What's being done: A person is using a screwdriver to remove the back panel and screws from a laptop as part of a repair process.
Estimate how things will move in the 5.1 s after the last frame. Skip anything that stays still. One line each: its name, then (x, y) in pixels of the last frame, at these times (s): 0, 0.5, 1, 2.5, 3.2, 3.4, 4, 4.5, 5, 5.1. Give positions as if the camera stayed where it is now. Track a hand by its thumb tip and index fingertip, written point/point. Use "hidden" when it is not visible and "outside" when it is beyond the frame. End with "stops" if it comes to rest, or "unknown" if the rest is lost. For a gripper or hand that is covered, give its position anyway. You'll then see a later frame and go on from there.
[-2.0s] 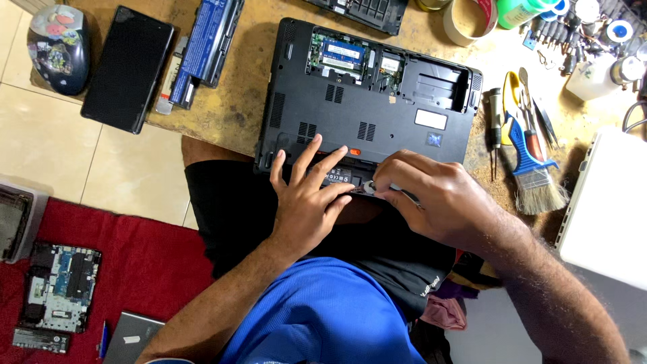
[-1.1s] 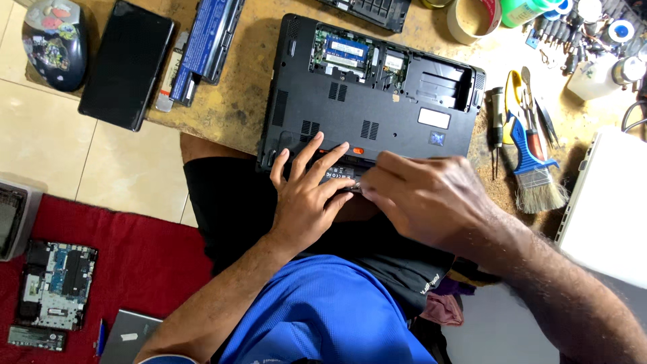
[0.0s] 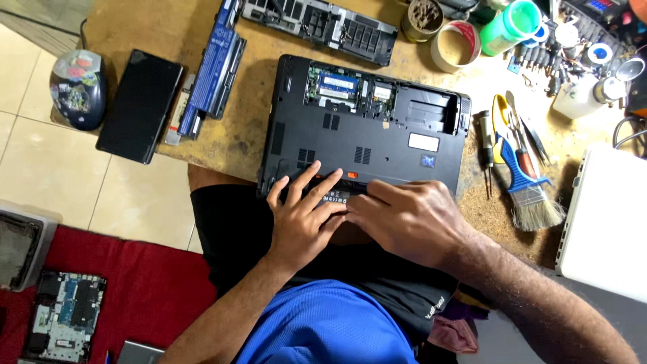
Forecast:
grey and black precision screwdriver: hidden hidden hidden (408, 155) (340, 184) (326, 187) (295, 202) (277, 205) (268, 202) (270, 202)
left hand: (350, 210)/(343, 209) (327, 62)/(332, 58) (335, 29)/(339, 29) (322, 145)/(321, 145) (292, 183)/(292, 179) (288, 185)/(289, 183) (264, 204)/(257, 182) stops
right hand: (357, 209)/(353, 207) (359, 214)/(347, 199) (383, 211)/(349, 190) (406, 159)/(429, 146) (343, 184)/(357, 179) (329, 185)/(330, 178) (291, 200)/(284, 201) (284, 201)/(269, 209) (272, 206)/(264, 188) (273, 207)/(263, 191)

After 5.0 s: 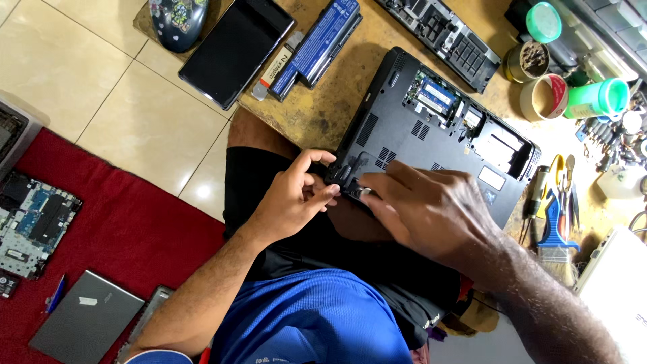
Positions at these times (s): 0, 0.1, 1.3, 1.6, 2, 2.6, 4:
grey and black precision screwdriver: (365, 192) (365, 192) hidden hidden hidden (552, 173) (463, 211)
left hand: (341, 191)/(335, 163) (341, 189)/(335, 162) (411, 93)/(412, 89) (450, 38)/(453, 37) (447, 51)/(449, 48) (485, 45)/(474, 53) (402, 231)/(442, 181)
right hand: (367, 197)/(365, 177) (366, 198)/(361, 179) (379, 198)/(361, 183) (385, 197)/(370, 183) (395, 192)/(388, 192) (529, 173)/(555, 168) (454, 212)/(462, 205)

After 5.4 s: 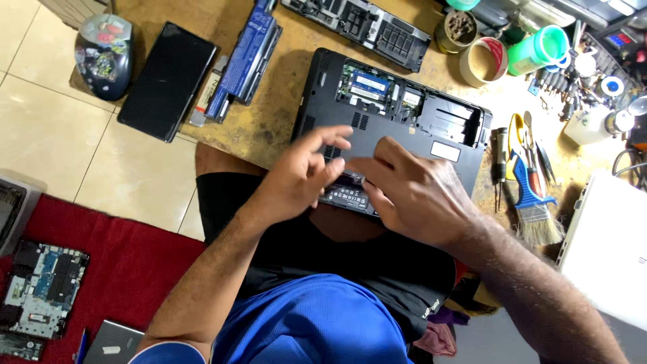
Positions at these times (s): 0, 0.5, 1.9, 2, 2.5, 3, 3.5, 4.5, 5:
grey and black precision screwdriver: (359, 178) hidden (338, 154) (322, 156) (301, 160) (276, 166) (268, 169) hidden hidden
left hand: (343, 163)/(353, 131) (378, 36)/(369, 46) (284, 162)/(290, 157) (282, 167)/(284, 161) (279, 176)/(278, 169) (285, 186)/(284, 168) (283, 188)/(278, 165) (372, 40)/(377, 32) (379, 50)/(377, 50)
right hand: (362, 186)/(356, 168) (363, 179)/(359, 171) (335, 156)/(345, 147) (319, 155)/(327, 149) (303, 169)/(299, 162) (295, 161)/(282, 169) (270, 172)/(260, 152) (299, 171)/(280, 164) (303, 178)/(259, 150)

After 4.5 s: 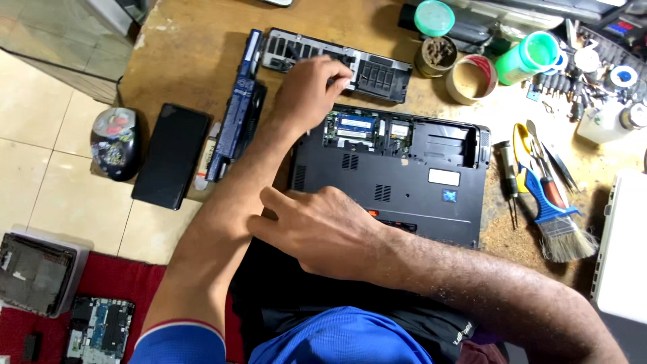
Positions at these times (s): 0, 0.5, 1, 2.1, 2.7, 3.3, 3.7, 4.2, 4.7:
grey and black precision screwdriver: hidden hidden hidden hidden hidden (298, 203) (291, 224) (284, 240) (267, 252)
left hand: (348, 81)/(351, 73) (360, 84)/(358, 85) (356, 74)/(353, 88) (359, 81)/(355, 86) (364, 76)/(362, 75) (271, 195)/(273, 188) (278, 234)/(271, 227) (279, 244)/(271, 238) (277, 248)/(273, 237)
right hand: (285, 227)/(265, 225) (290, 232)/(243, 215) (295, 237)/(250, 229) (275, 236)/(260, 231) (282, 242)/(240, 236) (289, 214)/(293, 210) (287, 217)/(293, 217) (281, 242)/(279, 243) (271, 241)/(271, 248)

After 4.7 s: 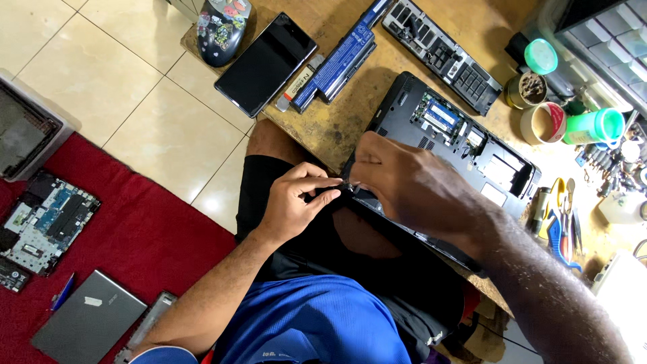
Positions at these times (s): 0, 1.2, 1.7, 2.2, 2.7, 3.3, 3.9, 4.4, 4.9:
grey and black precision screwdriver: (355, 187) hidden hidden hidden hidden hidden hidden hidden (446, 168)
left hand: (340, 193)/(341, 181) (357, 211)/(375, 143) (359, 214)/(382, 151) (360, 211)/(374, 145) (356, 211)/(371, 145) (361, 210)/(371, 147) (342, 188)/(330, 187) (343, 194)/(334, 188) (350, 188)/(347, 171)
right hand: (365, 178)/(360, 185) (371, 182)/(355, 167) (364, 182)/(353, 173) (379, 193)/(354, 177) (364, 186)/(357, 173) (370, 188)/(355, 168) (360, 194)/(351, 184) (349, 188)/(347, 182) (458, 179)/(458, 171)

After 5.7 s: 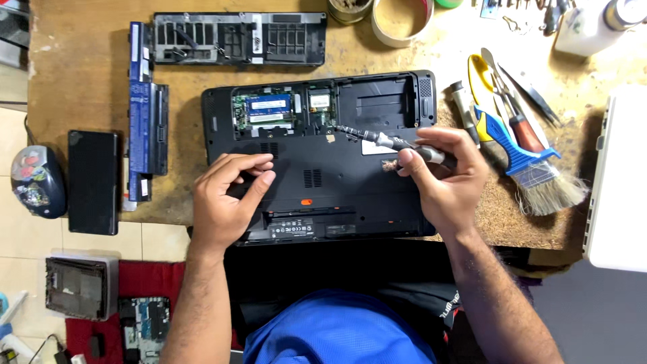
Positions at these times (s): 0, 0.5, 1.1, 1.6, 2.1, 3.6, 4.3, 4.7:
grey and black precision screwdriver: (396, 145) (434, 146) (383, 182) (370, 181) stops
red-handled screwdriver: (518, 119) (518, 119) (518, 119) (522, 108) (540, 76) (531, 145) (430, 169) (422, 237)
left hand: (274, 170)/(272, 159) (272, 169)/(274, 160) (272, 174)/(273, 162) (264, 178)/(262, 165) (201, 94)/(205, 82) (270, 25)/(268, 34) (339, 212)/(339, 203) (358, 234)/(348, 226)
right hand: (404, 149)/(418, 135) (443, 151)/(459, 147) (410, 176)/(418, 166) (511, 124)/(514, 103) (522, 94)/(523, 70) (501, 155)/(513, 114) (434, 192)/(417, 162) (440, 239)/(446, 231)

